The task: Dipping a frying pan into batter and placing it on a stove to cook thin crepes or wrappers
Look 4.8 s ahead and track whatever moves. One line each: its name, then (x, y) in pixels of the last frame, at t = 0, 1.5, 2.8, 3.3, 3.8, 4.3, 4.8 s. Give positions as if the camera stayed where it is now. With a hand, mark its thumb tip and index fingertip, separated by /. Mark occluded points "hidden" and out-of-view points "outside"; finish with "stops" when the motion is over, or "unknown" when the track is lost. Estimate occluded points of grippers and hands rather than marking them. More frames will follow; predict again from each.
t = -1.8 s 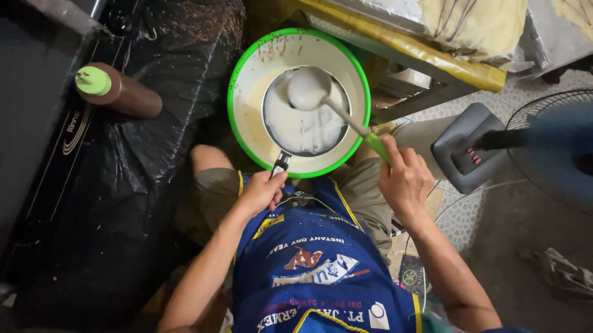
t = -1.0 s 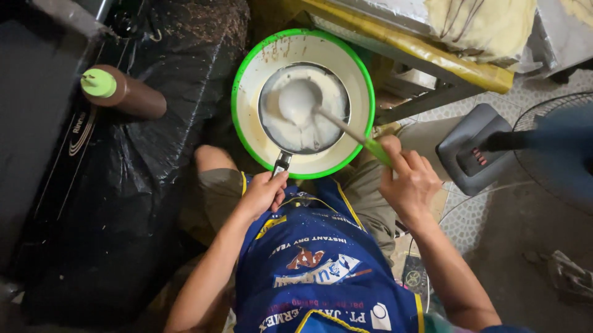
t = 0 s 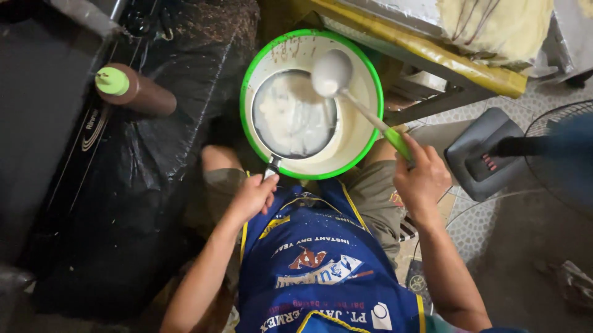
green frying pan with black handle: (294, 115) (193, 170) hidden hidden hidden hidden outside
dark frying pan with wrapped handle: hidden outside outside outside outside (15, 198) (121, 179)
ladle with green handle: (365, 112) hidden (361, 158) stops
brown squeeze bottle with green cap: (138, 92) (138, 92) (138, 92) (138, 92) (138, 92) (138, 92) (191, 57)
left hand: (276, 176)/(274, 190) (246, 229)/(248, 248) unknown
right hand: (400, 155)/(405, 137) outside (475, 13)/outside outside (408, 19)/(413, 0) (185, 166)/(195, 165) (185, 90)/(196, 78)

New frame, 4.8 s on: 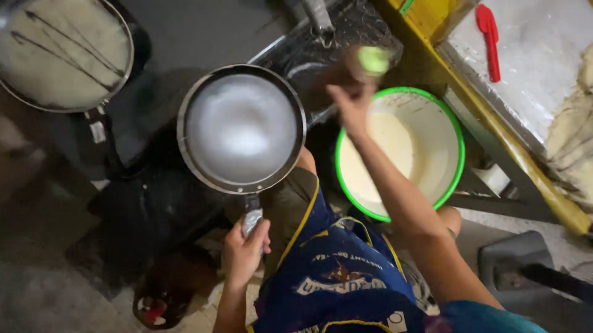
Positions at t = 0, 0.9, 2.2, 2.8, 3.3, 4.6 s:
dark frying pan with wrapped handle: (242, 129) (412, 181) (386, 156) (399, 144) (389, 124) (434, 164)
ladle with green handle: (423, 213) (423, 213) (422, 204) (466, 199) (473, 166) (490, 186)
brown squeeze bottle with green cap: (364, 67) (458, 216) (295, 85) stops
left hand: (266, 222)/(264, 226) (368, 226)/(356, 233) (344, 210)/(330, 217) (356, 179)/(341, 184) (353, 163)/(343, 178) (379, 205)/(369, 212)
right hand: (335, 87)/(348, 83) (450, 235)/(461, 205) (437, 221)/(434, 215) (491, 242)/(489, 223) (484, 215)/(490, 193) (490, 242)/(503, 222)

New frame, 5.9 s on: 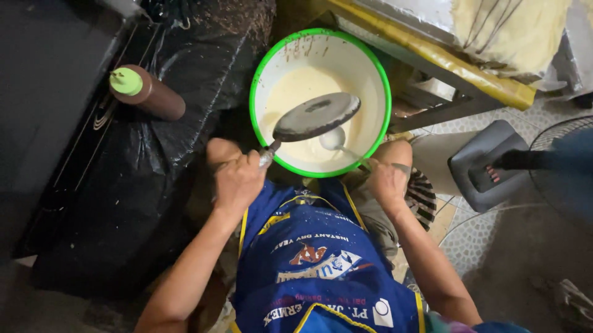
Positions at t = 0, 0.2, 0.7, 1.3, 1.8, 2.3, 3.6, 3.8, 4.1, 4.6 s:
dark frying pan with wrapped handle: (317, 117) (323, 115) (314, 109) outside outside outside outside outside outside hidden
dark frying pan with wrapped handle: hidden hidden outside outside outside outside (149, 3) (68, 114) (77, 157) (304, 127)
brown squeeze bottle with green cap: (148, 93) (148, 93) (148, 93) (148, 93) (148, 93) (148, 93) hidden hidden (149, 58) (338, 105)
left hand: (266, 162)/(253, 156) (270, 162)/(259, 156) (299, 169)/(298, 176) (163, 11)/(179, 24) outside (236, 96)/(272, 102) (270, 138)/(257, 118) (193, 216)/(183, 202) (179, 228)/(180, 242) (293, 197)/(287, 209)
right hand: (375, 171)/(367, 162) (370, 174)/(363, 164) (283, 98)/(280, 89) outside (447, 39)/(415, 42) (526, 1)/outside (263, 124)/(255, 144) (203, 122)/(215, 89) (151, 93)/(158, 57) (348, 136)/(346, 104)

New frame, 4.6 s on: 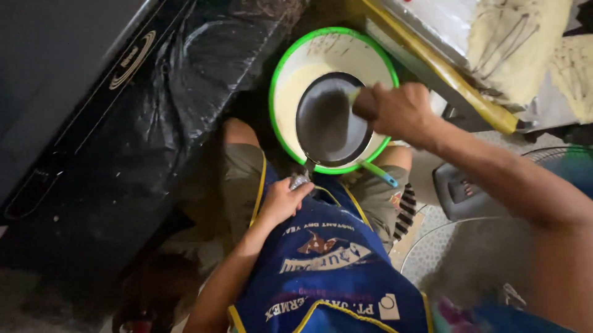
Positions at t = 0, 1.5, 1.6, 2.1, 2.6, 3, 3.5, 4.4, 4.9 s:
dark frying pan with wrapped handle: (335, 119) (278, 111) (295, 110) (320, 94) (314, 85) (307, 83) (351, 85) (367, 107) (352, 96)
ladle with green handle: (373, 169) (356, 158) (360, 157) (399, 137) (378, 109) (376, 89) (376, 107) (406, 103) (385, 137)
brown squeeze bottle with green cap: (371, 104) (178, 50) stops
left hand: (311, 187)/(302, 198) (267, 198)/(257, 219) (276, 183)/(263, 206) (281, 146)/(261, 150) (289, 131)/(283, 149) (288, 143)/(291, 162) (326, 132)/(323, 153) (332, 166)/(321, 179) (298, 155)/(278, 155)
right hand: (375, 134)/(375, 104) (355, 157)/(361, 158) (376, 158)/(379, 162) (436, 159)/(435, 147) (420, 150)/(418, 128) (416, 131)/(415, 110) (412, 151)/(413, 132) (429, 155)/(434, 136) (400, 162)/(405, 153)

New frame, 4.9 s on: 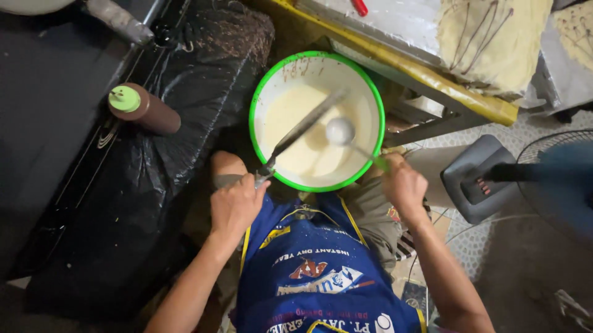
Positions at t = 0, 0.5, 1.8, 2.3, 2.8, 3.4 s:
green frying pan with black handle: outside outside outside (288, 49) outside outside
dark frying pan with wrapped handle: (310, 121) (309, 128) (8, 165) outside hidden hidden
ladle with green handle: (363, 152) (347, 171) (356, 176) stops
left hand: (268, 186)/(249, 188) (268, 180)/(259, 184) (102, 241)/(122, 250) outside/(11, 230) (20, 174)/(58, 181) (168, 188)/(178, 193)
right hand: (384, 174)/(388, 163) (367, 186)/(360, 179) outside (349, 139)/(322, 133) (499, 40)/(522, 9) (509, 18)/outside

